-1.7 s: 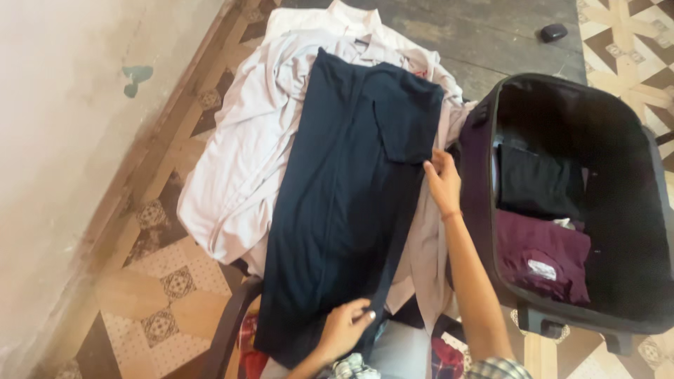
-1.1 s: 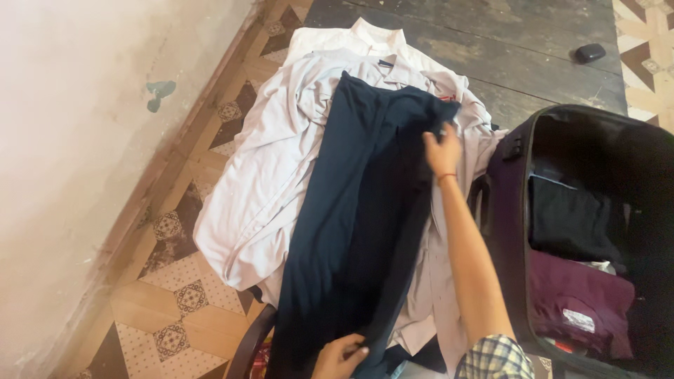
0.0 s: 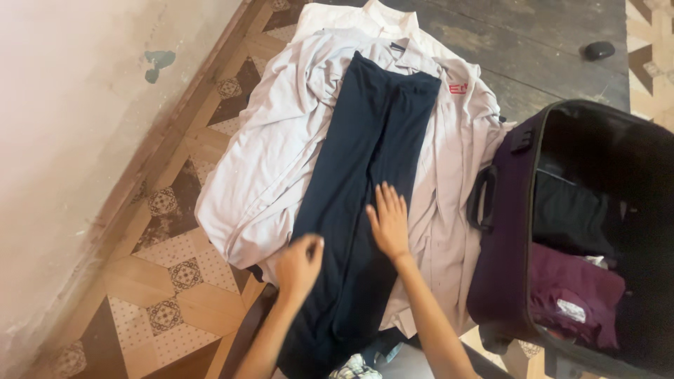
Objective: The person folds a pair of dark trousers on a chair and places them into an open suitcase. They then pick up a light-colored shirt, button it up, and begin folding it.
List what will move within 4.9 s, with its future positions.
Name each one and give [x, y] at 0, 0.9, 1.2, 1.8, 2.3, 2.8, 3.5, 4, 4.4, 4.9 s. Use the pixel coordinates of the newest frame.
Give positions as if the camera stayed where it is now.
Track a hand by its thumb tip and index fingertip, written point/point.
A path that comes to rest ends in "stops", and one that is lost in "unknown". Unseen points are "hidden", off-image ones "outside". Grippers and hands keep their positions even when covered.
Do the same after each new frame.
dark navy garment with flag print: [357, 206] [375, 185] [372, 178] [367, 184] [372, 186] [368, 178] [369, 192] [359, 206] stops
left hand: [320, 241]/[320, 239] [369, 83]/[353, 76] [344, 64]/[341, 68] [341, 105]/[327, 108] [358, 100]/[351, 105] [387, 101]/[380, 104] [385, 169]/[376, 143] [373, 184]/[365, 183] [360, 195]/[373, 175] [364, 262]/[362, 229]
right hand: [369, 207]/[379, 187] [401, 241]/[400, 224] [400, 244]/[398, 228] [401, 244]/[398, 229] [402, 244]/[400, 228] [402, 244]/[413, 224] [405, 238]/[411, 221] [406, 232]/[411, 218] [402, 231]/[409, 214] [397, 249]/[404, 230]

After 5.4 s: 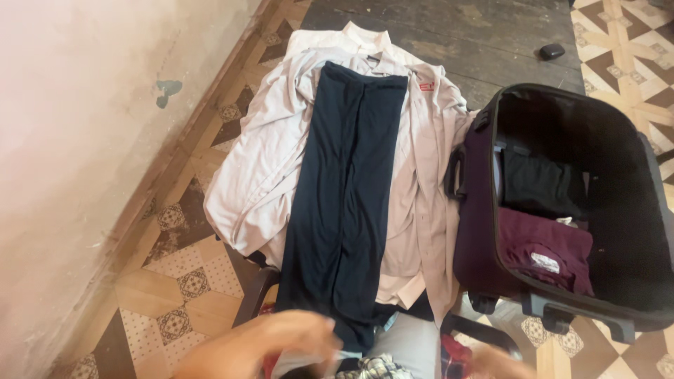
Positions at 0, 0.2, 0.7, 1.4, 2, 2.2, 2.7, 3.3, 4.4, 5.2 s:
dark navy garment with flag print: [345, 200] [345, 200] [345, 200] [345, 200] [345, 200] [345, 200] [336, 196] [348, 194] [360, 200] [347, 199]
left hand: [306, 306]/[305, 266] [279, 281]/[268, 244] [262, 327]/[254, 293] [290, 329]/[286, 304] [295, 331]/[292, 314] [292, 332]/[290, 318] [313, 268]/[296, 242] [315, 290]/[297, 288] [317, 281]/[301, 264] [282, 251]/[285, 252]
right hand: [468, 335]/[454, 317] [528, 293]/[513, 270] [526, 286]/[512, 270] [540, 316]/[524, 304] [367, 351]/[367, 328] [366, 340]/[371, 322] [355, 312]/[367, 298] [354, 321]/[358, 309] [355, 342]/[366, 323] [332, 316]/[337, 314]

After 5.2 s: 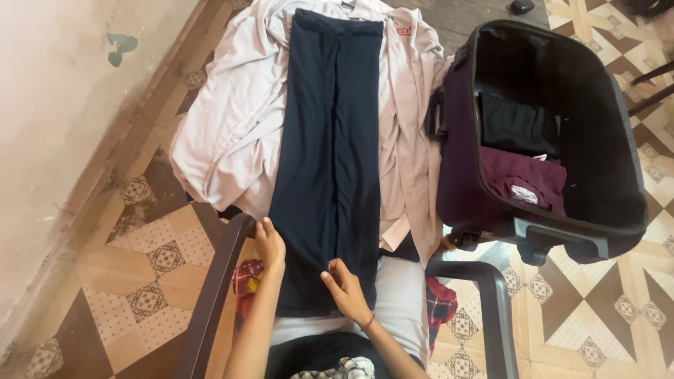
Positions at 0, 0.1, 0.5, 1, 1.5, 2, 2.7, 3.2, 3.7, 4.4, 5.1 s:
left hand: [265, 217]/[268, 220] [267, 220]/[268, 224] [285, 241]/[273, 243] [288, 283]/[285, 280] [277, 275]/[270, 275] [272, 280]/[258, 294] [348, 178]/[339, 177] [333, 172]/[333, 166] [353, 230]/[352, 205] [336, 287]/[338, 281] [334, 275]/[328, 268]
right hand: [323, 273]/[329, 273] [323, 277]/[328, 274] [319, 283]/[328, 277] [337, 283]/[348, 268] [332, 290]/[331, 268] [331, 283]/[336, 275] [360, 271]/[372, 264] [371, 283]/[378, 290] [358, 284]/[363, 269] [366, 283]/[370, 294] [360, 293]/[359, 280]

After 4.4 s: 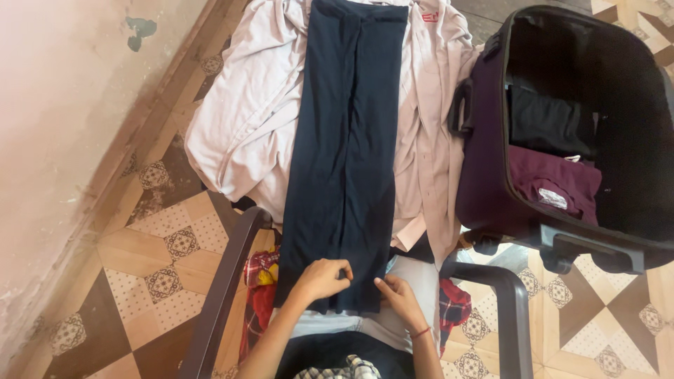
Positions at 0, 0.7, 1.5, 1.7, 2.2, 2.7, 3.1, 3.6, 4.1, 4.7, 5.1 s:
dark navy garment with flag print: [347, 151] [344, 150] [343, 148] [344, 148] [342, 150] [343, 148] [343, 150] [347, 136] [346, 134] stops
left hand: [345, 282]/[347, 276] [343, 270]/[337, 263] [338, 283]/[344, 273] [334, 280]/[340, 273] [331, 252]/[320, 235] [298, 242]/[275, 218] [287, 261]/[298, 260] [295, 190]/[291, 182] [297, 191]/[290, 190] [291, 197]/[284, 196] [291, 202]/[282, 200]
right hand: [375, 279]/[379, 290] [370, 289]/[369, 276] [368, 288]/[370, 268] [366, 290]/[377, 266] [364, 299]/[380, 291] [386, 274]/[375, 263] [385, 298]/[374, 276] [385, 198]/[384, 208] [383, 190]/[385, 191] [387, 182]/[393, 192] [386, 223]/[392, 219]

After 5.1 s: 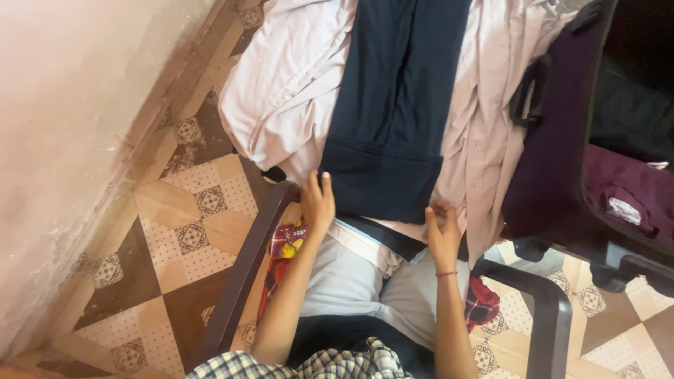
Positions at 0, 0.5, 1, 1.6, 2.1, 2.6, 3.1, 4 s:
dark navy garment with flag print: [394, 97] [399, 95] [408, 151] [400, 145] [400, 135] stops
left hand: [328, 176]/[317, 170] [330, 187]/[324, 191] [352, 245]/[330, 237] [341, 203]/[339, 199] [339, 185]/[341, 179] [325, 222]/[327, 203] [331, 228]/[339, 211] [334, 213]/[344, 206]
right hand: [429, 211]/[436, 206] [429, 219]/[437, 226] [446, 273]/[460, 265] [392, 220]/[403, 209] [393, 195]/[405, 198] [455, 237]/[466, 227] [441, 262]/[439, 248] [451, 242]/[439, 226]

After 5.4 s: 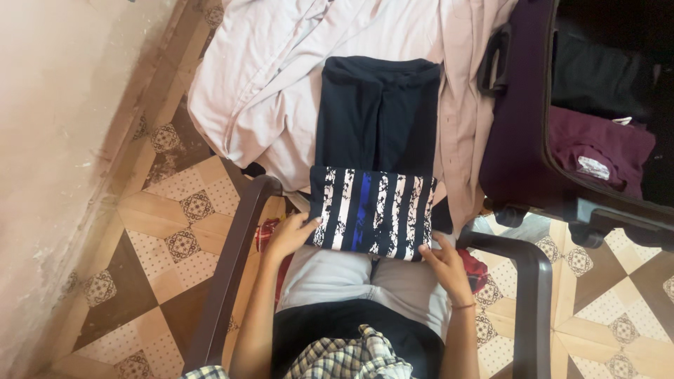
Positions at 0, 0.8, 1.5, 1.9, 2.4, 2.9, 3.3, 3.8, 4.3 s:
dark navy garment with flag print: [376, 163] [376, 161] [380, 156] [381, 155] [380, 158] [384, 163] [383, 207] [382, 169] [378, 164]
left hand: [321, 218]/[315, 223] [317, 166]/[322, 166] [319, 199]/[315, 182] [320, 199]/[312, 183] [326, 221]/[312, 218] [322, 258]/[339, 228] [304, 283]/[329, 272] [325, 141]/[319, 144] [326, 128]/[320, 129]
right hand: [421, 247]/[429, 236] [438, 186]/[433, 188] [431, 188]/[435, 190] [423, 190]/[433, 202] [418, 238]/[442, 219] [422, 257]/[431, 234] [445, 299]/[440, 277] [460, 156]/[450, 153] [434, 154]/[443, 148]

